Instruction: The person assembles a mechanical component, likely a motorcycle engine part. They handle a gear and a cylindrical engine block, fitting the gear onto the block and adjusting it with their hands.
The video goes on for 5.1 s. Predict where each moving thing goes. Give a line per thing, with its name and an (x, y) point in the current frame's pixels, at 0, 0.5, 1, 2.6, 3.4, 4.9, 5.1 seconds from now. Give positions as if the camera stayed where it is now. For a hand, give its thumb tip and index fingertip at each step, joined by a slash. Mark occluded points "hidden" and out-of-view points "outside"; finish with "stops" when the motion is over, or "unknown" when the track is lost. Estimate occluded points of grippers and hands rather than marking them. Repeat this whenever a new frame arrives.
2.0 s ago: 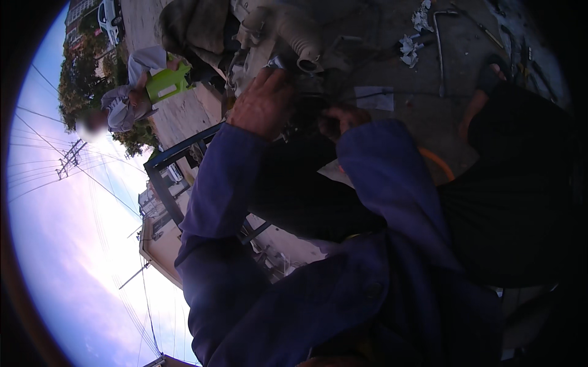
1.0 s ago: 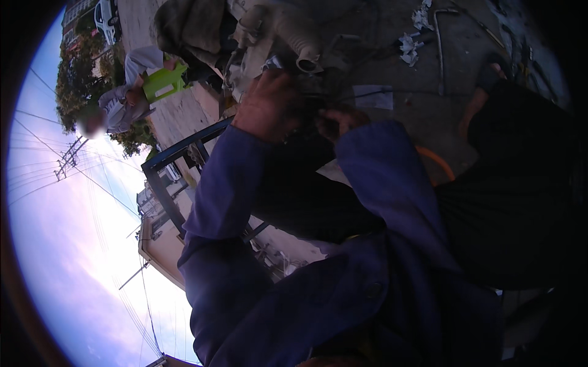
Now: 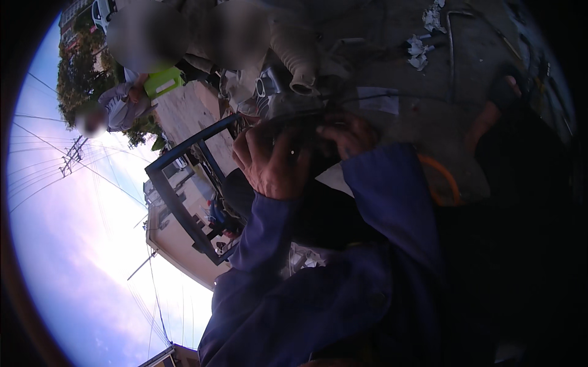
left hand: (303, 144)/(296, 130) (304, 147)/(291, 130) (303, 148)/(292, 132) (295, 151)/(296, 137) (294, 149)/(295, 138) (280, 137)/(278, 127) (279, 137)/(277, 127)
right hand: (327, 140)/(320, 129) (325, 133)/(324, 125) (324, 141)/(325, 131) (323, 142)/(317, 135) (318, 135)/(320, 131) (310, 145)/(318, 124) (310, 145)/(319, 123)

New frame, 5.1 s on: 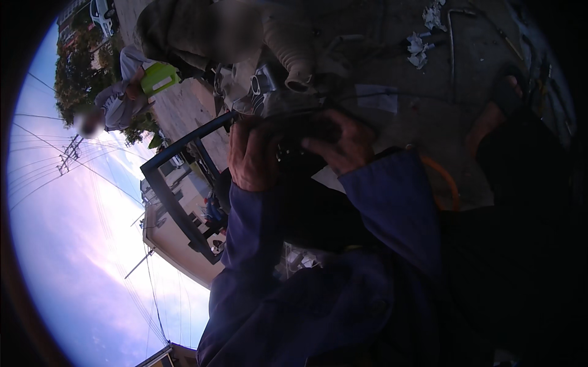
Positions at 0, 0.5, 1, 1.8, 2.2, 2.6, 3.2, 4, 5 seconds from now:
dark metal cylinder head: (294, 139) (293, 139) (295, 141) (294, 142) (295, 144) (294, 139) (304, 124) (306, 116) (309, 118)
left hand: (273, 136)/(271, 126) (273, 130)/(269, 121) (273, 134)/(269, 125) (270, 143)/(267, 131) (270, 142)/(267, 132) (277, 134)/(273, 124) (287, 101)/(281, 89) (290, 102)/(285, 91) (297, 102)/(291, 92)
right hand: (305, 144)/(314, 121) (312, 146)/(315, 122) (308, 146)/(319, 122) (308, 147)/(318, 125) (308, 148)/(316, 127) (312, 145)/(319, 122) (323, 121)/(314, 109) (330, 116)/(325, 102) (328, 118)/(326, 102)

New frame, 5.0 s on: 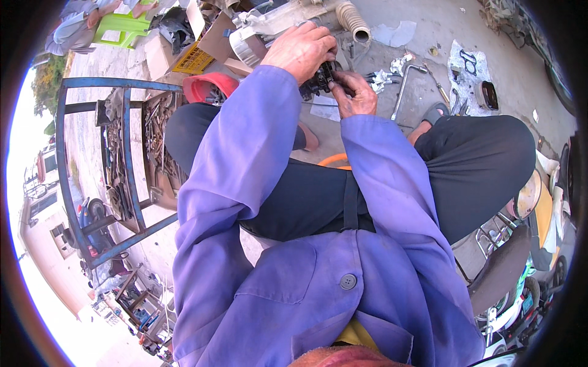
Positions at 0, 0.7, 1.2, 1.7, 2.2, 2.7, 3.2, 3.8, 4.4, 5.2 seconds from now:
dark metal cylinder head: (319, 78) (316, 80) (316, 80) (317, 79) (312, 81) (306, 79) stops
left hand: (330, 57)/(330, 48) (325, 64)/(329, 54) (318, 73)/(323, 65) (312, 76)/(321, 67) (309, 81)/(323, 68) (308, 69)/(300, 60) (311, 67)/(296, 66) (307, 66)/(294, 68) (308, 69)/(297, 64) (311, 77)/(303, 65)
right hand: (331, 86)/(334, 75) (328, 84)/(328, 77) (319, 87)/(326, 70) (318, 92)/(321, 69) (315, 92)/(318, 76) (314, 94)/(319, 81) (313, 95)/(319, 82) (314, 96)/(316, 82) (313, 97)/(318, 84) (315, 98)/(321, 85)

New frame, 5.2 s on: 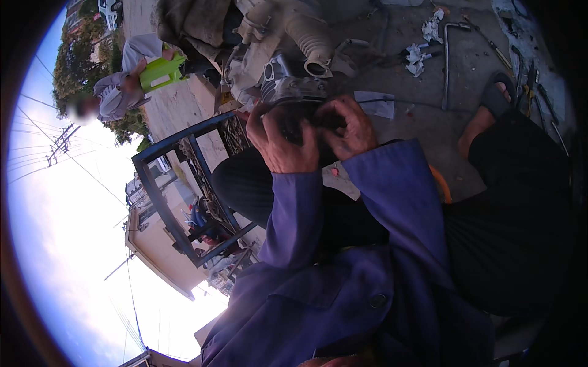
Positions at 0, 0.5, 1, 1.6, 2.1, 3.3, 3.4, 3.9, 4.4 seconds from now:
left hand: (301, 121)/(286, 113) (305, 127)/(290, 113) (308, 130)/(290, 113) (306, 136)/(304, 120) (307, 136)/(310, 123) (313, 140)/(319, 125) stops
right hand: (320, 132)/(321, 117) (324, 114)/(326, 110) (317, 123)/(325, 113) (324, 116)/(322, 118) (326, 111)/(323, 115) (326, 116)/(332, 122) (326, 114)/(332, 119) (326, 109)/(329, 115) (326, 106)/(328, 116)

